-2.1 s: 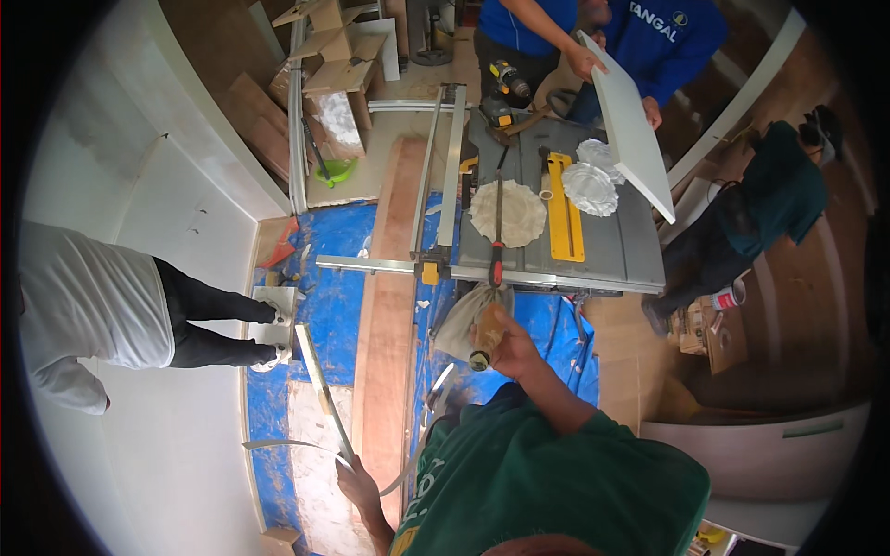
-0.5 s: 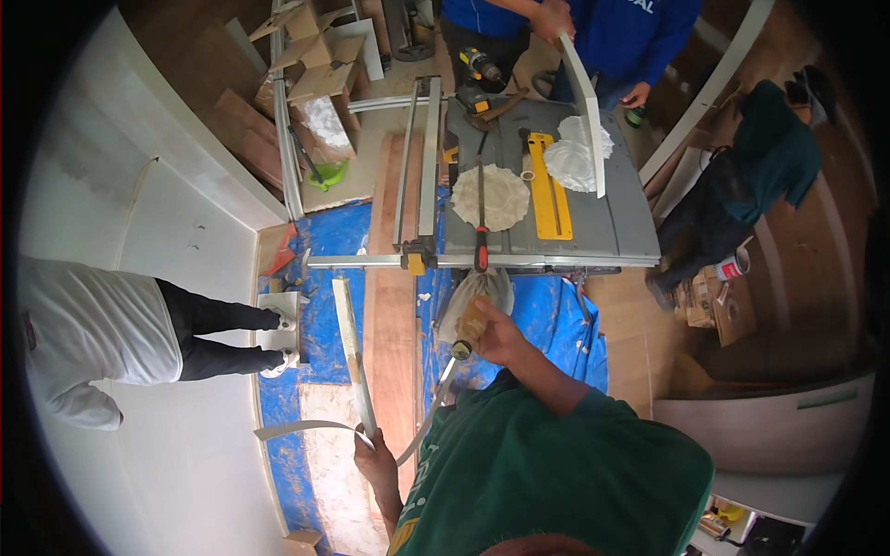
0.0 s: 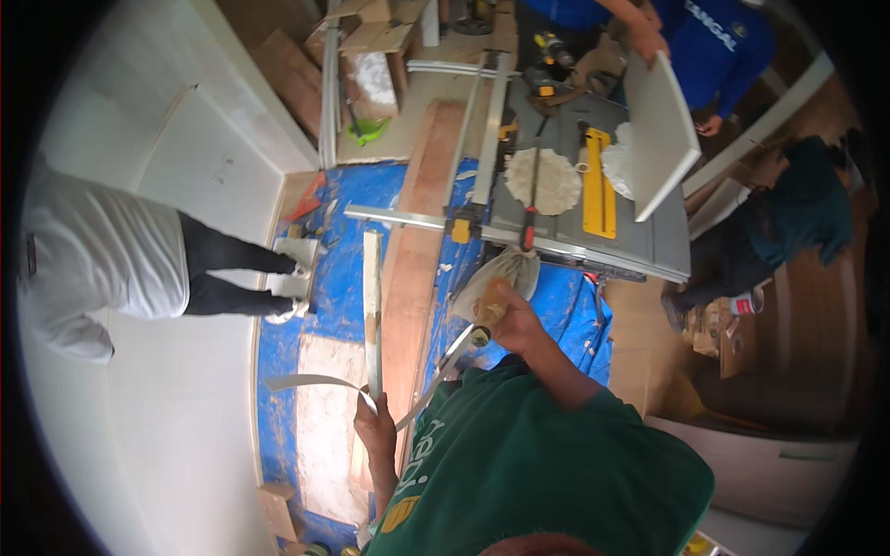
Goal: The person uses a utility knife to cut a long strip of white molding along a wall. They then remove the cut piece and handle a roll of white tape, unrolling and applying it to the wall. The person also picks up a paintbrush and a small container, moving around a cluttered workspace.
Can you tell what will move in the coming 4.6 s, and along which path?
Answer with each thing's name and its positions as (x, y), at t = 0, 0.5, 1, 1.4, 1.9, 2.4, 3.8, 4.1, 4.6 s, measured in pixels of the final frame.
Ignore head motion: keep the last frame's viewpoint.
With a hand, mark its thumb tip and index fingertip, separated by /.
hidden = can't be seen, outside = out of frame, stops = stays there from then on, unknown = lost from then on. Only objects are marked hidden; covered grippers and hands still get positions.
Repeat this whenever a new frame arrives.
flexible white edging strip: (342, 384) (314, 418) (277, 345) (233, 231) (267, 127) (280, 113) (354, 95) (310, 212) (370, 128)
straight white trim stick: (373, 317) (329, 349) (307, 281) (281, 178) (319, 99) (316, 88) (386, 145) (382, 295) hidden
small amber glue bottle: (489, 311) (426, 315) (367, 257) (369, 186) (375, 180) (351, 153) (322, 202) (293, 282) (303, 282)
left hand: (381, 397)/(371, 387) (351, 418)/(340, 412) (311, 346)/(303, 339) (267, 240)/(262, 235) (291, 149)/(291, 146) (292, 120)/(298, 123) (333, 129)/(346, 132) (330, 255)/(385, 255) (342, 133)/(354, 132)
right hand: (501, 281)/(496, 291) (432, 284)/(423, 289) (374, 227)/(364, 234) (381, 165)/(369, 169) (389, 165)/(383, 168) (365, 143)/(361, 143) (324, 217)/(337, 209) (284, 297)/(301, 295) (305, 295)/(319, 285)

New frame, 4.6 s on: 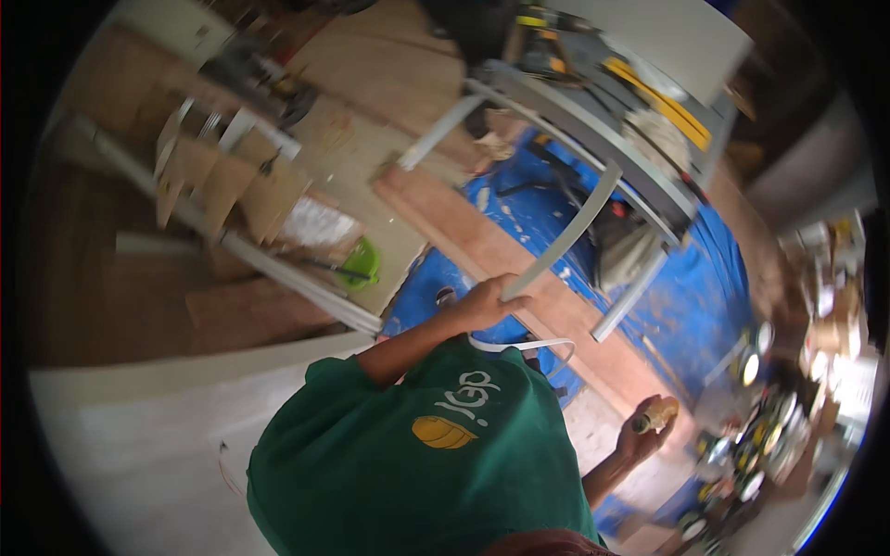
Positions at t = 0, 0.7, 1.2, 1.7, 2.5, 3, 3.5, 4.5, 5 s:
flexible white edging strip: (540, 265) (230, 268) (190, 233) (176, 143) (170, 126) (167, 155) (171, 159) (209, 177) (162, 139)
small amber glue bottle: (655, 416) (406, 192) (369, 135) (353, 62) (290, 57) (217, 94) (200, 102) stops
crumpled white rag: hidden hidden (164, 157) (164, 157) (164, 157) (162, 163) (195, 121) (213, 164) (213, 164)
left hand: (527, 302)/(517, 285) (250, 261)/(255, 264) (221, 225)/(223, 227) (191, 138)/(192, 142) (174, 128)/(171, 139) (175, 152)/(169, 159) (196, 121)/(195, 128) (221, 161)/(223, 169) (105, 172)/(98, 185)
right hand: (674, 417)/(668, 400) (420, 165)/(400, 168) (381, 115)/(371, 122) (360, 48)/(355, 54) (290, 46)/(287, 53) (211, 88)/(211, 96) (193, 99)/(191, 108) stops

